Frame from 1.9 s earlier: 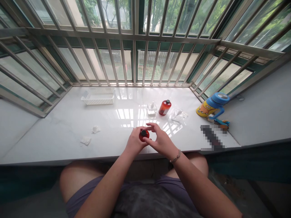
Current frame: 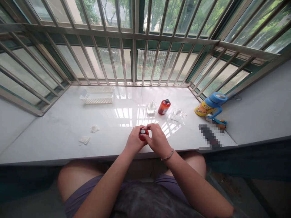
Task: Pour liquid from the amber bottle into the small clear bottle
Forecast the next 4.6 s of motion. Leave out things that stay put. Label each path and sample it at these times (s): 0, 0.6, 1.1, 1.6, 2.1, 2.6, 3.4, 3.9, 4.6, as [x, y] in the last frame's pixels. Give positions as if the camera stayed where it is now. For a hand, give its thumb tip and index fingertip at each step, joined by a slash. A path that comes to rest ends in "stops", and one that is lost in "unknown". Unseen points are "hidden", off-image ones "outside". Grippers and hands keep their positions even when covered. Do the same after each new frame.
amber bottle with white label: [144, 134] [143, 134] [143, 134] [146, 134] [173, 122] [150, 106] stops
amber bottle with white label: [164, 107] [164, 107] [164, 107] [164, 107] [164, 107] [164, 107] [164, 107] [163, 108] [150, 126]
small clear square bottle: [151, 109] [151, 109] [151, 109] [151, 109] [151, 109] [151, 109] [131, 132] [128, 133] [128, 133]
black bottle cap: [167, 101] [167, 101] [167, 101] [167, 101] [167, 101] [167, 101] [167, 101] [167, 101] [152, 121]
left hand: [147, 138]/[146, 129] [148, 138]/[145, 128] [149, 139]/[145, 127] [142, 145]/[134, 130] [101, 174]/[102, 174] unknown
right hand: [144, 134]/[144, 130] [146, 136]/[143, 134] [146, 137]/[147, 128] [151, 131]/[154, 123] [177, 118]/[181, 114] [155, 106]/[155, 100] [132, 127]/[129, 123] [166, 102]/[165, 101] [160, 117]/[158, 113]

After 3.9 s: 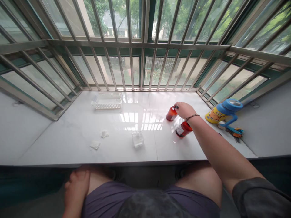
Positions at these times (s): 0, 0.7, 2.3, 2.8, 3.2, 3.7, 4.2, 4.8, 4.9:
amber bottle with white label: [172, 114] [159, 132] [159, 132] [158, 132] [162, 140] [162, 141] [162, 144] [160, 146] [160, 145]
small clear square bottle: hidden hidden [180, 121] [176, 116] stops
black bottle cap: [176, 107] [161, 127] [161, 127] [162, 126] [165, 135] [166, 136] [165, 139] [160, 144] [161, 143]
right hand: [176, 108]/[175, 107] [171, 125]/[169, 120] [182, 116]/[182, 114] [159, 126]/[159, 126] [164, 137]/[163, 136] [165, 138]/[165, 136] [165, 141]/[165, 139] [161, 146]/[161, 142] [161, 147]/[161, 142]

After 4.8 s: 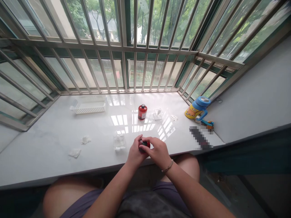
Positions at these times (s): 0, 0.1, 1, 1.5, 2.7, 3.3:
black bottle cap: [144, 143] [144, 142] [146, 142] [145, 143] [144, 143] [165, 139]
right hand: [142, 145]/[142, 141] [142, 145]/[143, 141] [148, 146]/[150, 133] [148, 150]/[151, 135] [143, 146]/[138, 138] [161, 139]/[163, 139]

